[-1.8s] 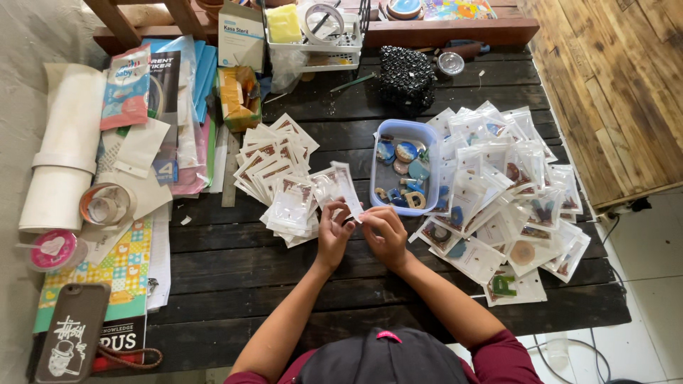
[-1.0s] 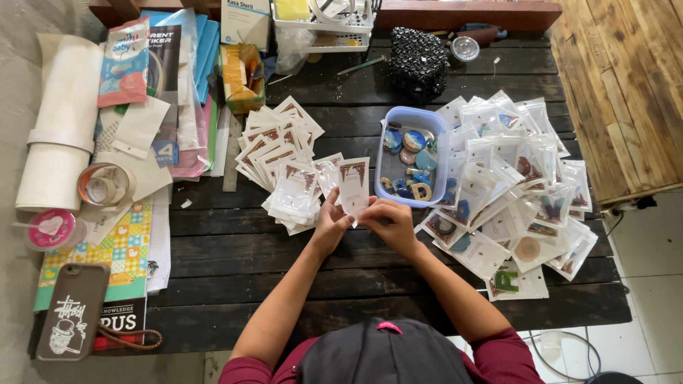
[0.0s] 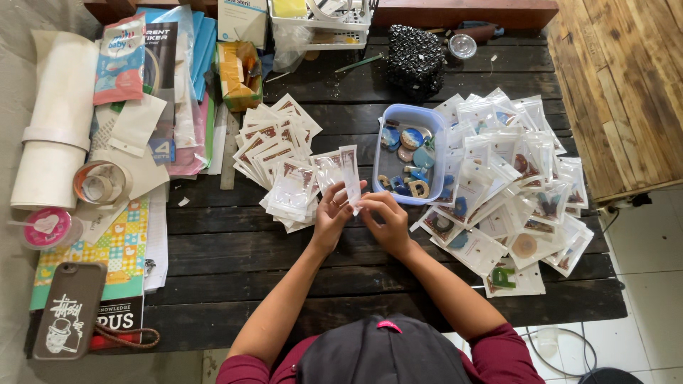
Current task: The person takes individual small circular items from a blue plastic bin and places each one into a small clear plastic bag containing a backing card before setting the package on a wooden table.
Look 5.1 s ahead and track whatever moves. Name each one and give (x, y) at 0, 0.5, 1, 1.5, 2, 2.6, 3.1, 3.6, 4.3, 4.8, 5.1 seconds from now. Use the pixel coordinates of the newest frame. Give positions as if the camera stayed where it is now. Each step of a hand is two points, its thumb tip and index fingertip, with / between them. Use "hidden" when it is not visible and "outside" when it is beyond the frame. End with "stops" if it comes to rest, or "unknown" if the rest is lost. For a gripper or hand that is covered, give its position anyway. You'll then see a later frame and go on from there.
clear plastic bag with backing card: (350, 177) (364, 174) (358, 175) (350, 195) (348, 187) (330, 194) (332, 195) (329, 196) (340, 205) (328, 195) (327, 193)
left hand: (352, 206)/(348, 180) (369, 220)/(356, 192) (362, 207)/(357, 200) (362, 215)/(357, 211) (351, 208)/(347, 208) (332, 213)/(351, 179) (344, 219)/(348, 179) (342, 213)/(348, 178) (350, 219)/(354, 188) (333, 207)/(343, 183) (321, 202)/(340, 182)
right hand: (359, 207)/(356, 203) (364, 206)/(366, 206) (364, 203)/(366, 202) (368, 201)/(368, 203) (364, 208)/(353, 199) (352, 234)/(348, 216) (355, 219)/(348, 207) (352, 218)/(346, 208) (353, 219)/(348, 198) (366, 223)/(354, 215) (421, 168)/(420, 145)

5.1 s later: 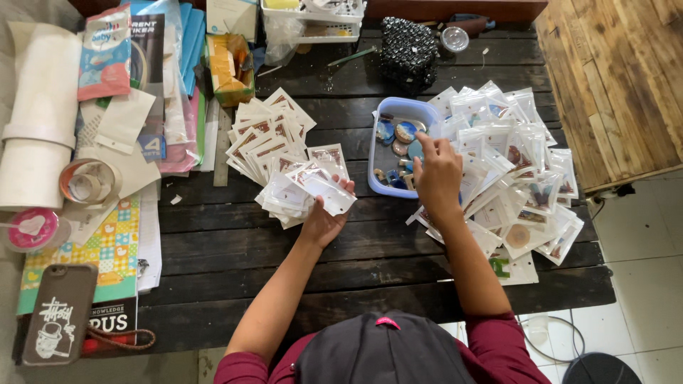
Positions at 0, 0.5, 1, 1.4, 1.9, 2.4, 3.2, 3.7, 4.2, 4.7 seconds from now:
clear plastic bag with backing card: (323, 188) (323, 188) (322, 187) (323, 186) (335, 190) (328, 190) (330, 196) (334, 198) (338, 200) (369, 191)
blue resin letter charm: hidden (405, 166) (407, 168) (357, 212) (356, 210) (342, 200) (331, 195) (333, 197) (332, 196) (357, 190)
left hand: (318, 196)/(336, 176) (313, 195)/(336, 176) (313, 195)/(335, 175) (312, 194)/(338, 174) (331, 204)/(351, 180) (323, 203)/(345, 178) (332, 221)/(341, 178) (341, 228)/(348, 183) (350, 231)/(355, 188) (366, 223)/(348, 175)
right hand: (417, 160)/(416, 138) (405, 174)/(406, 170) (399, 165)/(402, 159) (360, 220)/(358, 212) (366, 213)/(360, 212) (358, 223)/(360, 214) (352, 247)/(351, 212) (351, 247)/(341, 210) (349, 247)/(339, 208) (396, 210)/(395, 205)

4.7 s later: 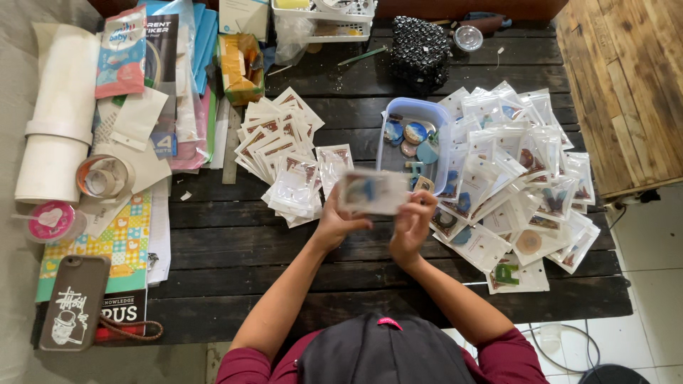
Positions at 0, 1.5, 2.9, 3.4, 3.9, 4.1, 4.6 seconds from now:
clear plastic bag with backing card: (375, 192) (368, 221) (368, 223) (369, 225) (362, 214) (355, 208) (576, 153)
blue resin letter charm: (363, 191) (365, 231) (366, 233) (367, 233) (360, 223) (354, 217) (560, 167)
left hand: (370, 224)/(354, 176) (366, 205)/(356, 218) (355, 198)/(351, 223) (354, 197)/(351, 222) (341, 190)/(348, 208) (331, 189)/(340, 198) (337, 201)/(353, 189)
right hand: (402, 212)/(401, 207) (370, 210)/(370, 216) (384, 196)/(378, 212) (386, 197)/(376, 203) (376, 194)/(370, 214) (366, 211)/(366, 211) (551, 181)/(579, 179)

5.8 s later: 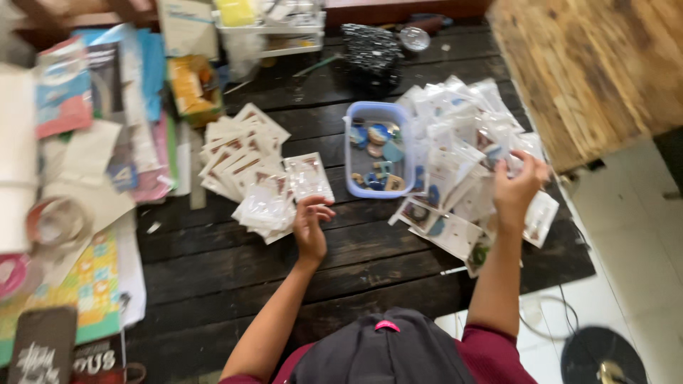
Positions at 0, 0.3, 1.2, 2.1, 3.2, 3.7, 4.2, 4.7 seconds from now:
clear plastic bag with backing card: (308, 178) (308, 178) (318, 194) (321, 192) (330, 188) (330, 192) (320, 193) (315, 199)
left hand: (308, 205)/(323, 200) (295, 207)/(309, 209) (313, 201)/(325, 198) (325, 213)/(324, 184) (329, 210)/(331, 188) (325, 210)/(331, 191) (329, 213)/(320, 189) (327, 214)/(319, 187)
right hand: (506, 161)/(514, 152) (374, 187)/(373, 182) (342, 208)/(341, 207) (341, 208)/(344, 214) (332, 218)/(341, 221) (331, 221)/(341, 215) (341, 211)/(347, 220) (340, 211)/(344, 216)

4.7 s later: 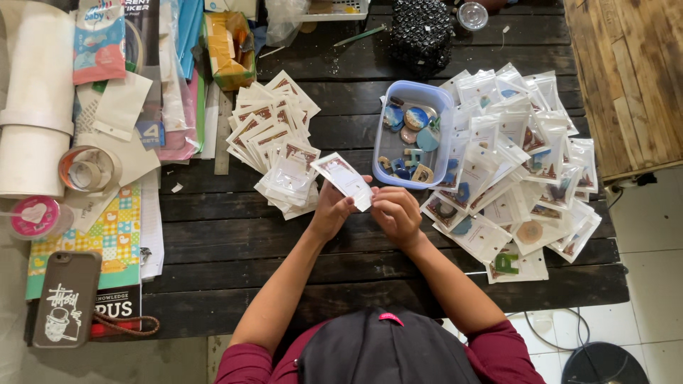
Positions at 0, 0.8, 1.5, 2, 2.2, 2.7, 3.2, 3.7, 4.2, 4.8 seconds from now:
clear plastic bag with backing card: (344, 180) (350, 170) (353, 181) (374, 170) (367, 172) (365, 170) (351, 173) (348, 183) (350, 186) (357, 187)
left hand: (354, 198)/(348, 168) (359, 198)/(349, 170) (379, 205)/(361, 183) (376, 202)/(366, 190) (377, 209)/(363, 194) (364, 198)/(359, 203) (367, 202)/(360, 204) (358, 194)/(348, 165) (371, 216)/(359, 168) (374, 217)/(369, 174)
right hand: (369, 197)/(372, 203) (371, 195)/(368, 198) (371, 195)/(380, 193) (371, 197)/(382, 204) (368, 199)/(377, 205) (370, 193)/(377, 207) (371, 189)/(378, 188) (369, 195)/(371, 198) (370, 199)/(373, 202) (373, 197)/(381, 200)

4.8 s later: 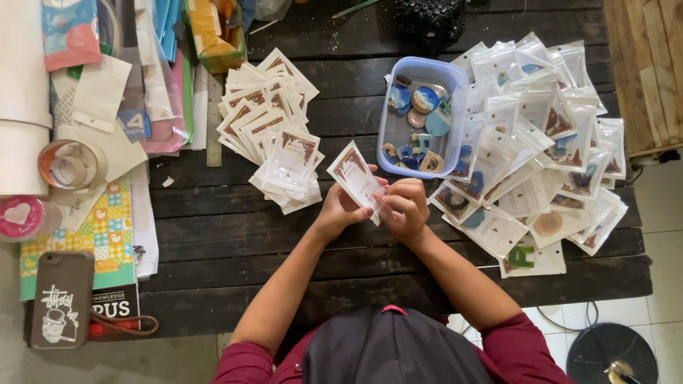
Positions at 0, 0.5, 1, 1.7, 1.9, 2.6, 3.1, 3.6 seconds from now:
clear plastic bag with backing card: (357, 181) (355, 184) (334, 168) (332, 169) (329, 164) (346, 174) (359, 186) (370, 207)
teal resin letter H charm: (420, 143) (420, 143) (420, 143) (419, 141) (407, 160) (377, 194) (369, 193) (365, 205)
left hand: (376, 213)/(371, 165) (376, 218)/(371, 170) (339, 187)/(350, 156) (331, 187)/(348, 154) (329, 180)/(344, 150) (363, 205)/(358, 156) (375, 223)/(377, 169) (391, 247)/(396, 194)
right hand: (375, 193)/(383, 197) (370, 196)/(387, 181) (425, 147)/(421, 143) (424, 143)/(422, 133) (401, 163)/(413, 152) (387, 188)/(390, 184) (382, 195)/(401, 189) (377, 205)/(405, 185)

